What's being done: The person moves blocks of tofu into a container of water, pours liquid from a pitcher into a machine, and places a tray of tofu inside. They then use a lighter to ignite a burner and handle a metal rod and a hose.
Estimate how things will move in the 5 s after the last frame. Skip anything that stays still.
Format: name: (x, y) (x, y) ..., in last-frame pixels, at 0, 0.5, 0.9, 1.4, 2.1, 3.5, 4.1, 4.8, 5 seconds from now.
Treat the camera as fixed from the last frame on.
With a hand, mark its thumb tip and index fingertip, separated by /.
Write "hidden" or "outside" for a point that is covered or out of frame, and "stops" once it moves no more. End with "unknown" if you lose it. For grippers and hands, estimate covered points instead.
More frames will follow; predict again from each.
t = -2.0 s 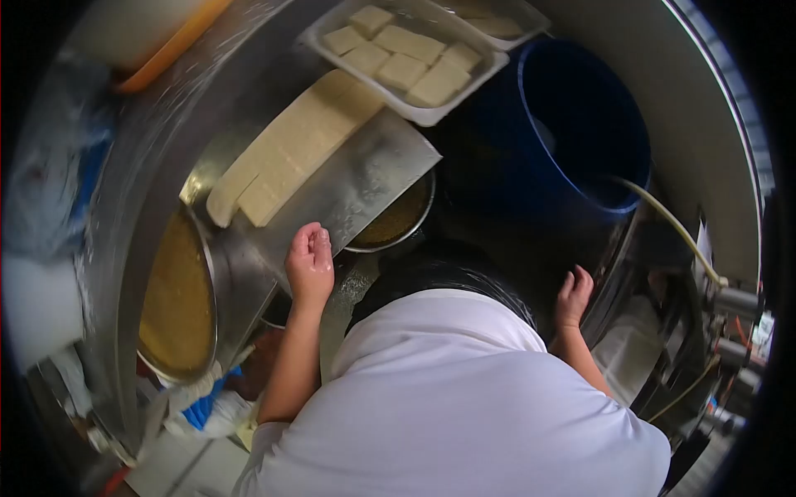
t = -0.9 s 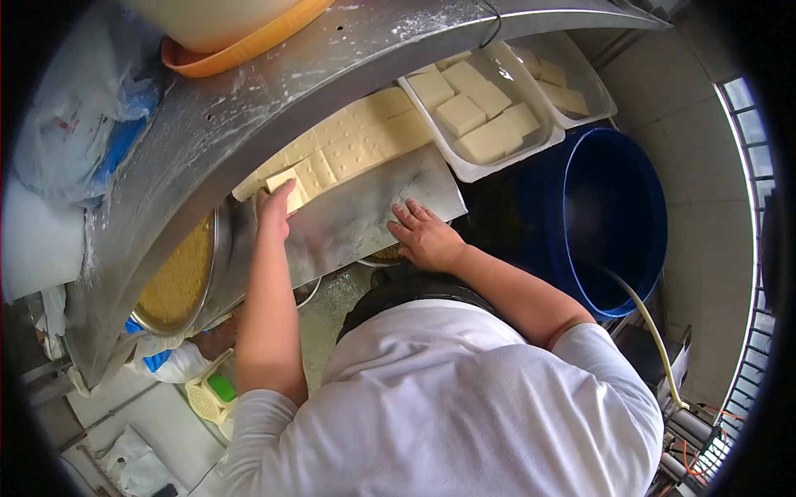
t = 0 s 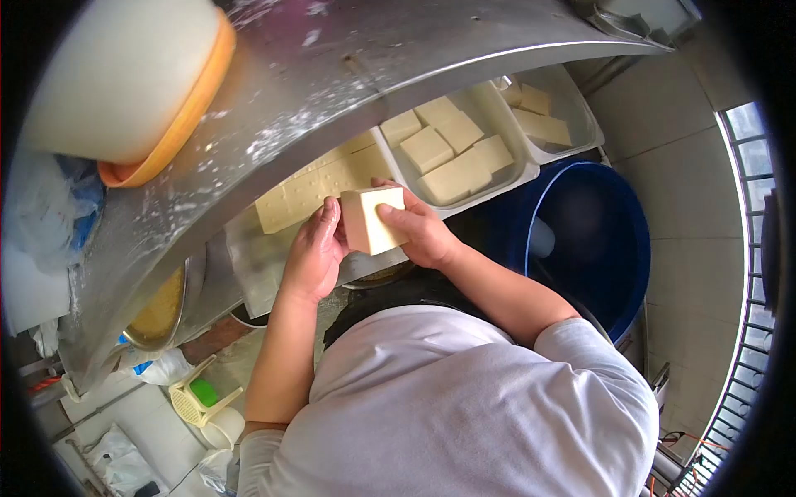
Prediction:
tofu block: (372, 220) (519, 132) (555, 101) (557, 102) stops
left hand: (326, 198)/(352, 196) (388, 210)/(396, 210) (361, 242)/(366, 241) (255, 218)/(257, 227) (285, 186)/(281, 188) (365, 244)/(367, 244) (290, 181)/(283, 192) (323, 182)/(310, 173) (302, 194)/(302, 189)
right hand: (384, 203)/(373, 181) (533, 116)/(516, 110) (558, 89)/(568, 82) (552, 94)/(553, 89) (382, 222)/(378, 204) (495, 36)/(498, 34) (464, 94)/(457, 97) (353, 208)/(332, 181) (353, 207)/(332, 184)

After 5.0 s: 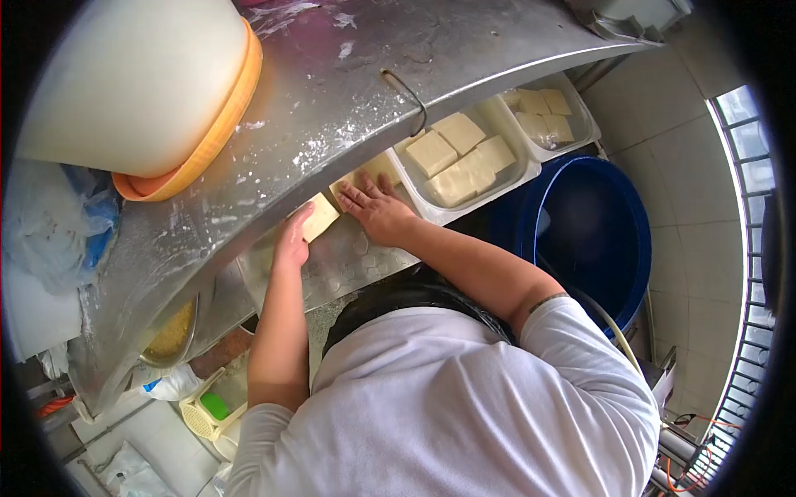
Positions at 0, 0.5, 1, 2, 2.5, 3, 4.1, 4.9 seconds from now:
tofu block: (317, 216) (359, 211) (531, 94) hidden hidden hidden hidden hidden
tofu block: (348, 186) (348, 186) (348, 186) (348, 186) (358, 183) (340, 205) hidden hidden
tofu block: (383, 168) (383, 168) (383, 168) (383, 168) (383, 168) (383, 168) (383, 168) (369, 181)
flat steel tray: (342, 248) (342, 248) (342, 248) (342, 248) (342, 248) (342, 248) (342, 248) (326, 247)
left hand: (311, 203)/(310, 197) (327, 187)/(340, 180) (352, 241)/(358, 237) (329, 193)/(321, 203) (347, 157)/(345, 165) (337, 193)/(341, 188) (327, 287)/(321, 281) (317, 295)/(319, 270)
right hand: (364, 214)/(341, 191) (352, 199)/(356, 173) (536, 84)/(530, 79) (460, 154)/(453, 142) (394, 259)/(386, 229) (376, 226)/(382, 200) (444, 96)/(445, 85) (367, 186)/(387, 157)

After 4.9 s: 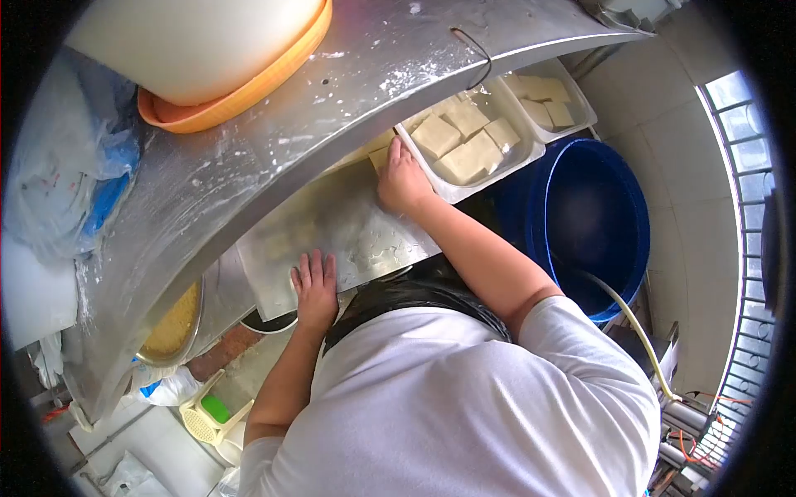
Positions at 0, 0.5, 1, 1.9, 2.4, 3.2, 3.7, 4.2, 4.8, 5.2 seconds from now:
tofu block: (382, 160) (377, 177) (405, 167) (482, 96) hidden hidden hidden hidden hidden hidden
tofu block: hidden hidden hidden hidden hidden hidden (246, 231) (250, 227) (298, 262) (385, 240)
flat steel tray: (336, 230) (333, 234) (339, 230) (340, 230) (337, 231) (358, 213) stops
left hand: (328, 280)/(329, 253) (332, 290)/(329, 256) (334, 291)/(329, 255) (275, 295)/(247, 292) (267, 296)/(248, 295) (236, 169)/(224, 168) (244, 191)/(227, 194) (263, 225)/(234, 206) (302, 265)/(298, 237) (355, 208)/(359, 198)
right hand: (380, 165)/(399, 137) (366, 175)/(396, 151) (411, 151)/(398, 148) (478, 105)/(479, 82) (476, 106)/(477, 96) (390, 277)/(370, 226) unknown

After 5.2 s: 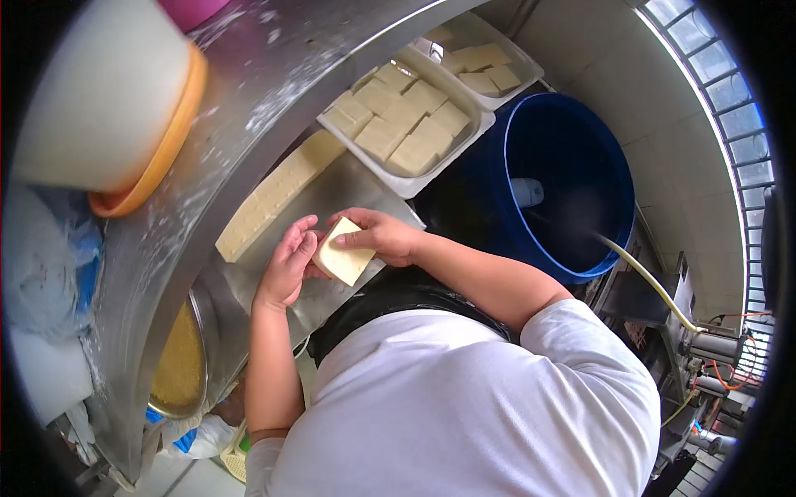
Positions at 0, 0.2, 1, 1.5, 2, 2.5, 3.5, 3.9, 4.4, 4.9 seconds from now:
tofu block: (345, 251) (386, 180) hidden hidden hidden hidden hidden hidden hidden hidden
tofu block: (234, 244) (234, 244) (234, 244) (234, 244) (247, 254) (301, 270) (439, 96) (422, 85) (360, 110) hidden
left hand: (311, 228)/(317, 217) (330, 190)/(336, 185) (332, 280)/(327, 279) (222, 210)/(208, 209) (248, 245)/(227, 227) (303, 268)/(298, 245) (357, 220)/(358, 223) (342, 258)/(338, 257) (344, 235)/(334, 230) (237, 198)/(225, 196)
right hand: (336, 237)/(325, 220) (385, 154)/(375, 149) (367, 47)/(369, 36) (358, 123)/(357, 107) (377, 273)/(351, 239) (323, 258)/(311, 225) (443, 77)/(431, 82) (416, 70)/(412, 69) (342, 98)/(345, 90) (352, 105)/(353, 94)

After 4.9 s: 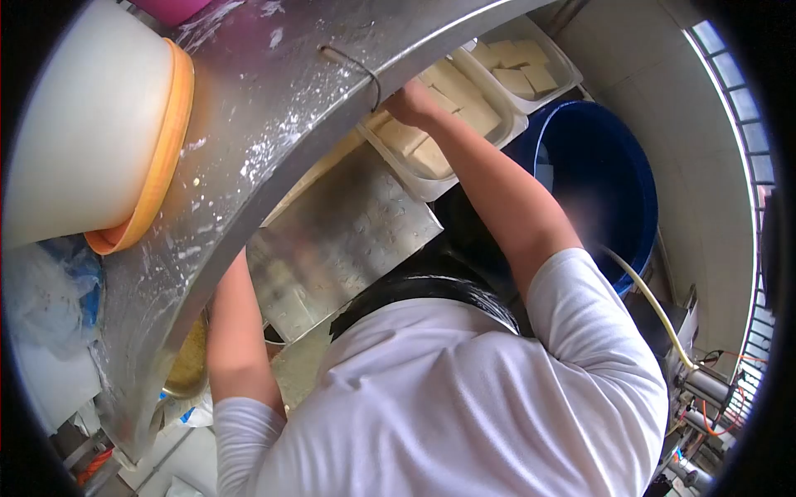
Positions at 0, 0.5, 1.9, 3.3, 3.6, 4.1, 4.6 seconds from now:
tofu block: (274, 215) (280, 220) (444, 155) hidden hidden hidden hidden
tofu block: (293, 184) (293, 184) (293, 184) hidden hidden (308, 198) (367, 179)
left hand: (249, 183)/(237, 179) (277, 208)/(260, 186) (385, 140)/(394, 144) (291, 195)/(282, 194) (278, 146)/(261, 144) (307, 195)/(290, 175) (331, 153)/(351, 148)
right hand: (376, 93)/(379, 81) (391, 254)/(374, 216) (458, 121)/(432, 134) (491, 21)/(490, 15) (486, 82)/(480, 74) (420, 205)/(412, 188) (362, 171)/(359, 145)

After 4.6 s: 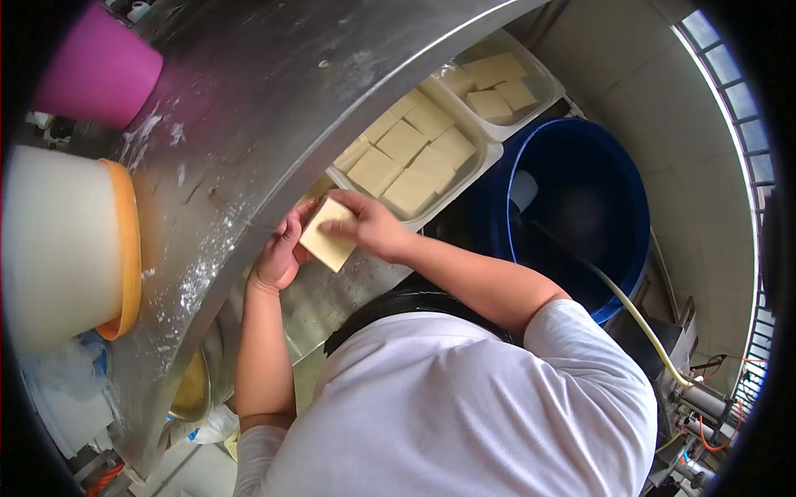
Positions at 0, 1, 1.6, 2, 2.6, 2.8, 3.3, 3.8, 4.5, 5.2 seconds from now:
tofu block: (303, 208) (308, 214) (348, 192) (446, 80) hidden hidden hidden hidden hidden hidden
tofu block: (322, 183) (322, 183) (322, 183) (322, 183) (332, 193) (336, 200) (337, 264) (366, 234) hidden hidden
left hand: (293, 211)/(317, 198) (309, 205)/(295, 193) (292, 196)/(317, 183) (308, 206)/(294, 196) (330, 183)/(316, 163) (346, 191)/(326, 174) (312, 213)/(329, 216) (316, 217)/(322, 216) (306, 282)/(310, 285) (373, 295)/(372, 281)
right hand: (325, 225)/(325, 195) (369, 106)/(377, 91) (353, 174)/(347, 162) (411, 76)/(417, 70) (403, 208)/(399, 183) (394, 219)/(390, 196) (332, 241)/(329, 209) (353, 215)/(341, 202) (315, 81)/(311, 74) (426, 253)/(427, 244)

